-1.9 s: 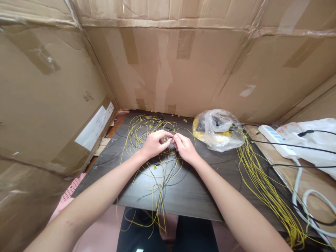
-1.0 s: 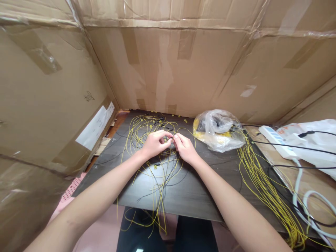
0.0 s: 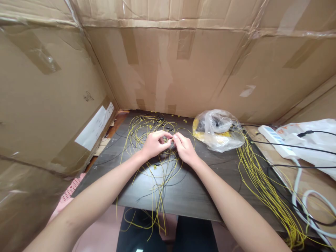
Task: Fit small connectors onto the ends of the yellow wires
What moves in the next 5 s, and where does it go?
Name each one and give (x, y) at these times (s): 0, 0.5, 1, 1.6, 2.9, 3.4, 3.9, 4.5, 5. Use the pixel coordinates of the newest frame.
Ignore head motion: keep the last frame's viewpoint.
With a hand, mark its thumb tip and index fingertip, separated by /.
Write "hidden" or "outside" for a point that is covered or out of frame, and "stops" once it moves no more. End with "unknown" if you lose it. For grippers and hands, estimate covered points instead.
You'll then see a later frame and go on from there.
yellow wire with small connector: (171, 150) (171, 150) (171, 150) (172, 149) (165, 139) (216, 112) (241, 141) (281, 159) (275, 166)
left hand: (170, 141)/(172, 139) (171, 139)/(173, 138) (170, 140)/(172, 138) (170, 140)/(173, 139) (154, 121)/(152, 121) (149, 120)/(147, 119) (144, 115)/(142, 114) (235, 80)/(232, 79) (187, 134)/(190, 135)
right hand: (173, 136)/(173, 143) (174, 135)/(175, 144) (174, 136)/(174, 144) (173, 136)/(173, 144) (168, 136)/(147, 148) outside/(320, 167) unknown

